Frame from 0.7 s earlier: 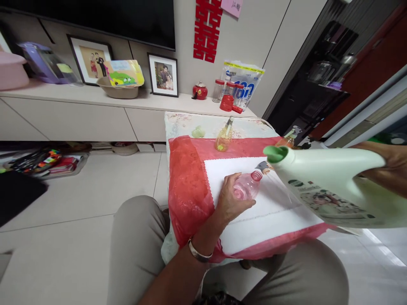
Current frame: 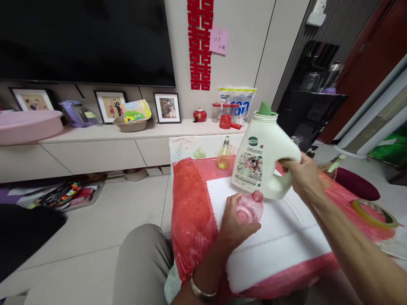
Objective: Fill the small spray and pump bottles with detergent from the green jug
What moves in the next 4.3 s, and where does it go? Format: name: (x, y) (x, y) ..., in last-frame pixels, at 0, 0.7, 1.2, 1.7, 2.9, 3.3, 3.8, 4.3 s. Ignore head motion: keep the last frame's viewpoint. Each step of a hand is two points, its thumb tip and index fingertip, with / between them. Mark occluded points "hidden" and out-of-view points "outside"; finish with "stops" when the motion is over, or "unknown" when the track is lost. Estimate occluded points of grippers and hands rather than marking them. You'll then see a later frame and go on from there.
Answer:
pale green detergent jug: (262, 157) (244, 162) stops
grey spray head with pink trigger: (270, 181) (270, 181) (268, 181) (322, 156) (261, 182) (263, 184) (266, 184) (268, 187)
right hand: (279, 160)/(281, 157) (279, 184)/(277, 181) (268, 183)/(273, 187) (326, 163)/(314, 162) (262, 196)/(253, 186) (261, 202)/(255, 189) (256, 202)/(259, 192) (258, 201)/(259, 192)

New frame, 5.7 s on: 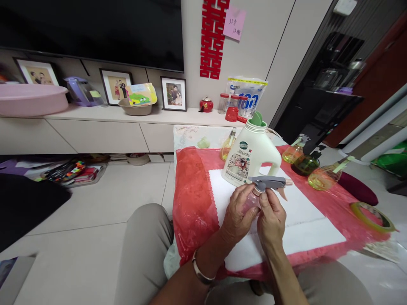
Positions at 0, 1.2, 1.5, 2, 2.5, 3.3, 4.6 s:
clear pink bottle: (250, 202) (250, 201) (250, 202) (250, 203) (247, 200) (287, 202) (340, 200)
grey spray head with pink trigger: (269, 183) (268, 185) (269, 185) (269, 187) (266, 185) (327, 186) (373, 187)
left hand: (258, 208)/(254, 185) (258, 207)/(253, 184) (259, 208)/(254, 184) (259, 208)/(255, 184) (258, 211)/(245, 181) (258, 220)/(244, 187) (252, 213)/(253, 200)
right hand: (261, 194)/(257, 188) (258, 196)/(257, 184) (257, 196)/(256, 179) (261, 195)/(258, 177) (256, 200)/(254, 183) (288, 202)/(300, 189) (339, 214)/(349, 209)

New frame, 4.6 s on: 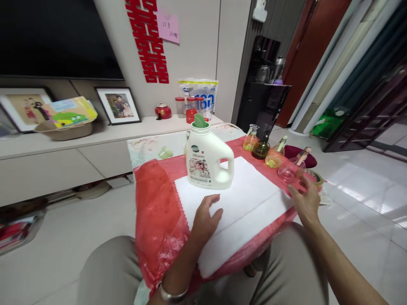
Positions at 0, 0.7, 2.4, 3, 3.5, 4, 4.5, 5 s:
clear yellow bottle: (186, 151) (186, 151) hidden (210, 202) (216, 205) stops
grey spray head with green trigger: (187, 137) (187, 137) hidden (207, 179) (223, 187) (220, 190) (224, 187) (220, 183)
left hand: (221, 210)/(220, 196) (178, 204)/(174, 195) unknown
right hand: (287, 184)/(294, 177) (235, 219)/(233, 213) (237, 194)/(234, 195) (237, 197)/(236, 194) (230, 200)/(229, 186) (212, 195)/(225, 168) (217, 198)/(220, 173) (217, 198)/(219, 169)

